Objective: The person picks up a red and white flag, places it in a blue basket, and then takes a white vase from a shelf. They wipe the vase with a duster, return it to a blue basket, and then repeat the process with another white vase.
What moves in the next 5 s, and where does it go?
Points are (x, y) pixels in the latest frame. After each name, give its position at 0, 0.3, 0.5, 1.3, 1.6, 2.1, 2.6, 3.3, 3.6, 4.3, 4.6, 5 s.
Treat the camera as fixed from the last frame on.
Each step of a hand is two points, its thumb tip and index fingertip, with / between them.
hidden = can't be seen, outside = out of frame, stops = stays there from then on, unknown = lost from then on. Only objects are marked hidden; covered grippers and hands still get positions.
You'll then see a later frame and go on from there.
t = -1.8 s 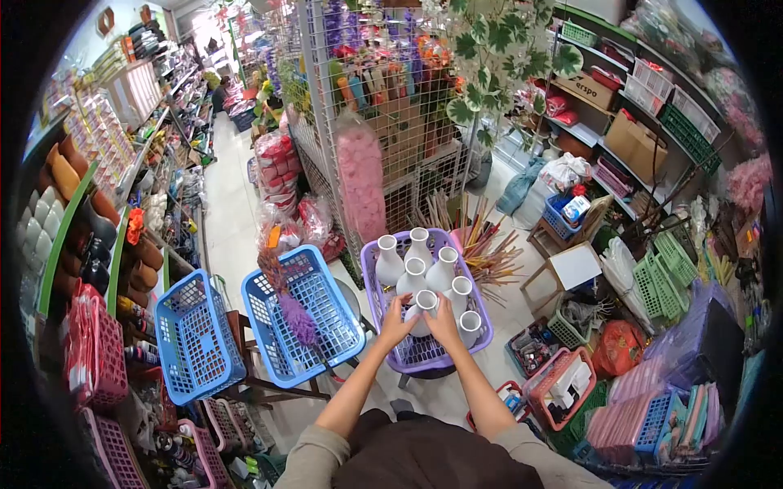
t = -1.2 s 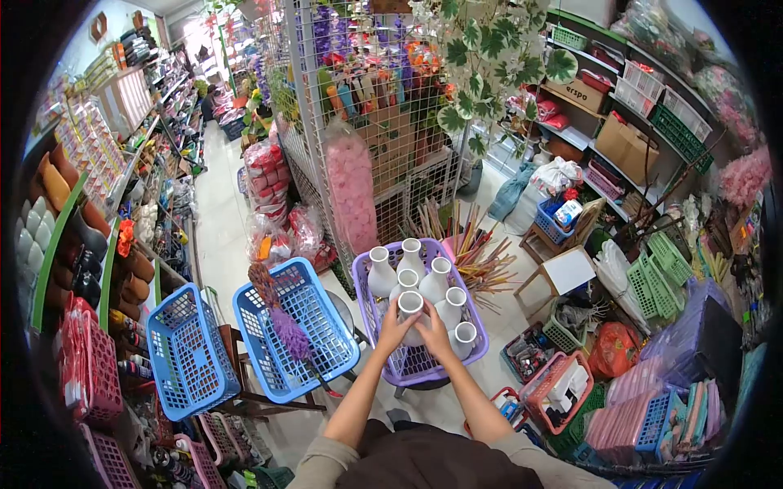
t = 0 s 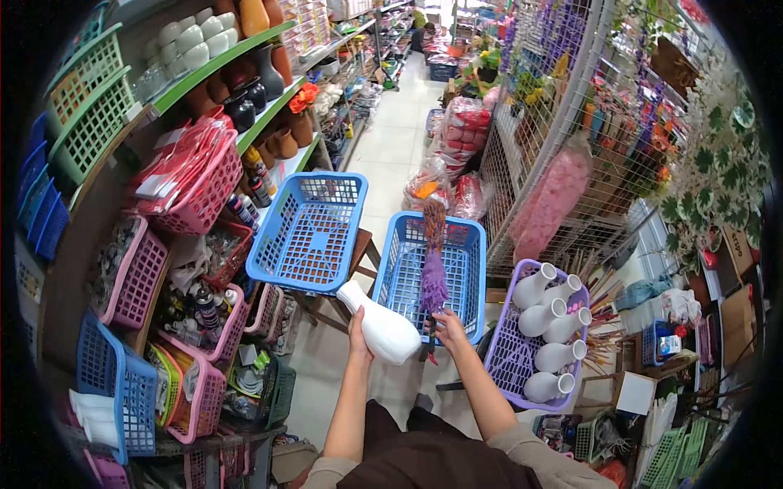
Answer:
white ceramic vase: (384, 328) (388, 327) (392, 328) (424, 362) (407, 329) (407, 345) (426, 355) (415, 343) (436, 350) (455, 348) (417, 323) (457, 345)
brown and purple feather duster: (433, 271) (448, 262) (448, 276) (448, 296) (458, 342) (468, 318) (464, 304) (472, 326) (476, 303) (485, 296) (487, 326) (486, 288)
left hand: (359, 309)/(372, 306) (362, 307)/(382, 305) (364, 303)/(389, 299) (399, 310)/(426, 303) (375, 305)/(403, 296) (368, 284)/(398, 276) (393, 285)/(421, 280) (384, 278)/(411, 278) (404, 276)/(430, 277) (437, 281)/(459, 283) (398, 271)/(425, 269) (441, 280)/(464, 285)
right hand: (435, 314)/(439, 308) (449, 317)/(452, 311) (492, 331)/(496, 316) (522, 322)/(527, 305) (531, 328)/(532, 314) (531, 327)/(535, 318) (525, 324)/(528, 314) (525, 336)/(529, 328) (528, 329)/(532, 321) (529, 335)/(532, 327) (530, 344)/(531, 339) (526, 329)/(524, 322)

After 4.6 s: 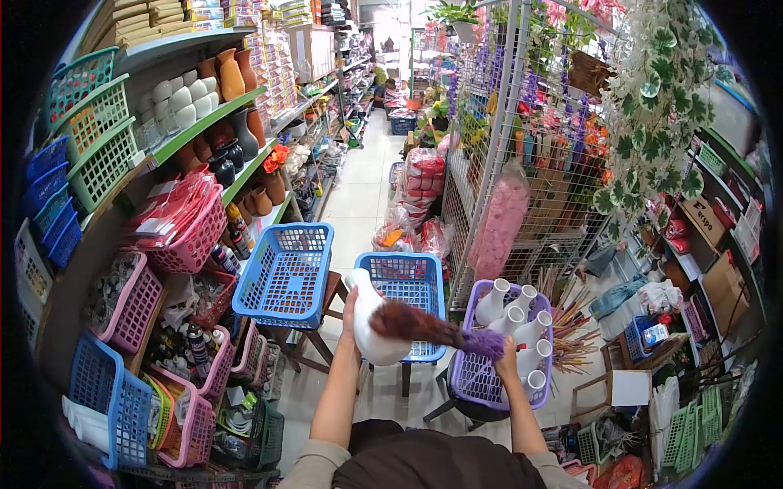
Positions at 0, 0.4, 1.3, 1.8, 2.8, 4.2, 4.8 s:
white ceramic vase: (372, 323) (406, 337) (403, 331) (396, 330) (365, 335) (82, 370) (96, 394)
brown and purple feather duster: (444, 334) (437, 301) (437, 320) (418, 303) (398, 295) stops
left hand: (356, 287)/(379, 285) (391, 290)/(412, 294) (377, 289)/(400, 288) (373, 294)/(396, 298) (338, 301)/(352, 300) (97, 415)/(72, 407) (104, 412)/(87, 407)
right hand: (489, 345)/(489, 342) (482, 333)/(480, 328) (478, 345)/(477, 342) (449, 354)/(448, 346) (362, 301)/(359, 298) (73, 361)/(70, 332) (93, 406)/(87, 381)

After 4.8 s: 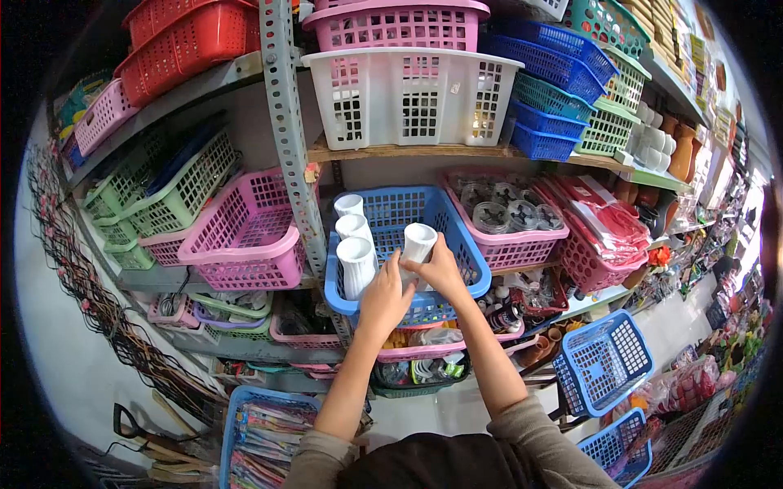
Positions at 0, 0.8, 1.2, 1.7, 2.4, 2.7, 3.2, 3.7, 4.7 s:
left hand: (414, 284)/(396, 254) (405, 273)/(394, 244) (411, 283)/(405, 262) (546, 320)/(549, 305) (639, 477)/(652, 468) unknown
right hand: (404, 261)/(425, 240) (398, 264)/(420, 235) (413, 271)/(437, 234) (551, 323)/(566, 307) outside unknown

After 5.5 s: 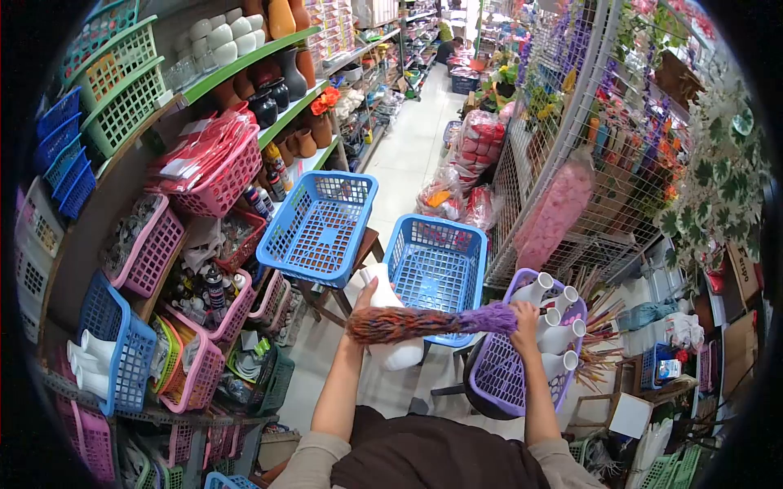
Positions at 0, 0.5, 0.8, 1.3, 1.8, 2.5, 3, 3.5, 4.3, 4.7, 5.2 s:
white ceramic vase: (391, 328) (391, 306) (408, 329) (411, 330) (419, 327) (411, 328) (409, 330) (416, 340) (426, 331) (412, 320) (424, 320)
brown and purple feather duster: (440, 323) (450, 329) (448, 297) (451, 278) (453, 280) (447, 282) (448, 282) (446, 286) (452, 290) (448, 321) (448, 266)
left hand: (372, 279)/(389, 283) (373, 270)/(398, 275) (382, 275)/(408, 273) (390, 276)/(415, 271) (396, 271)/(417, 267) (385, 273)/(410, 273) (385, 278)/(410, 277) (391, 286)/(411, 275) (412, 280)/(429, 279) (394, 275)/(415, 272) (406, 278)/(423, 280)
right hand: (509, 323)/(505, 305) (511, 320)/(515, 307) (513, 315)/(517, 299) (511, 308)/(514, 297) (509, 306)/(515, 298) (506, 309)/(512, 302) (500, 313)/(505, 308) (501, 314)/(506, 308) (502, 317)/(507, 311) (491, 330)/(497, 325) (440, 313)/(442, 305)

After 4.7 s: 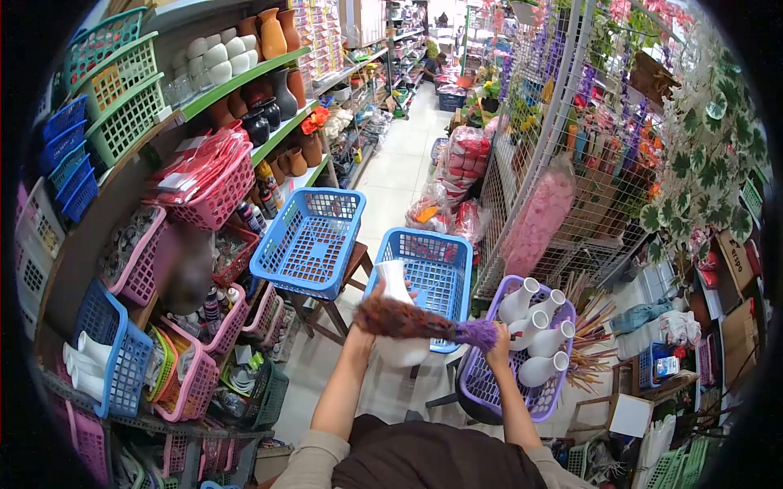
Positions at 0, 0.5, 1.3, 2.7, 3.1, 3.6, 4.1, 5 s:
white ceramic vase: (399, 323) (411, 325) (377, 319) (90, 299) (84, 309) (87, 327) (84, 339) (92, 340)
brown and purple feather duster: (436, 326) (435, 276) stops
left hand: (380, 280)/(400, 278) (393, 284)/(409, 287) (358, 284)/(363, 278) (83, 345)/(71, 334) (90, 351)/(80, 338) (86, 355)/(81, 345) (87, 356)/(80, 345) (147, 303)/(141, 293)
right hand: (478, 333)/(483, 328) (428, 321)/(430, 313) (376, 297)/(376, 284) (89, 290)/(96, 265) (79, 309)/(79, 283) (88, 337)/(84, 322) (90, 349)/(85, 340) (155, 292)/(149, 269)

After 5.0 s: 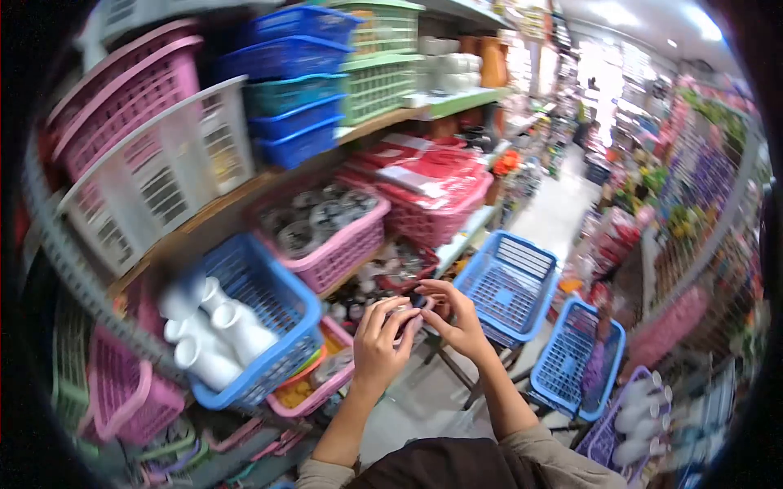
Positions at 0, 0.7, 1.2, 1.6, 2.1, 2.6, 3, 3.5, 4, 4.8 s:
white ceramic vase: (635, 452) (635, 452) (635, 452) (639, 450) (653, 437) (637, 366) (576, 358) (561, 343) (541, 358) (524, 336)
brown and purple feather duster: (597, 358) (597, 358) (597, 358) (597, 358) (597, 358) (597, 358) (593, 354) (594, 340) (573, 327) (563, 368)
left hand: (411, 324)/(414, 311) (625, 386)/(631, 380) (638, 436)/(645, 431) (640, 454)/(655, 436) (657, 438)/(668, 424) (653, 355)/(649, 338) (583, 321)/(580, 317) (562, 302)/(565, 298) (532, 298)/(548, 300) (529, 306)/(539, 304)
right hand: (424, 313)/(425, 284) (627, 394)/(638, 383) (638, 451)/(650, 450) (641, 457)/(648, 458) (661, 434)/(665, 432) (647, 376)/(641, 372) (578, 384)/(582, 382) (619, 367)/(620, 362) (620, 354)/(621, 348) (614, 359)/(616, 356)

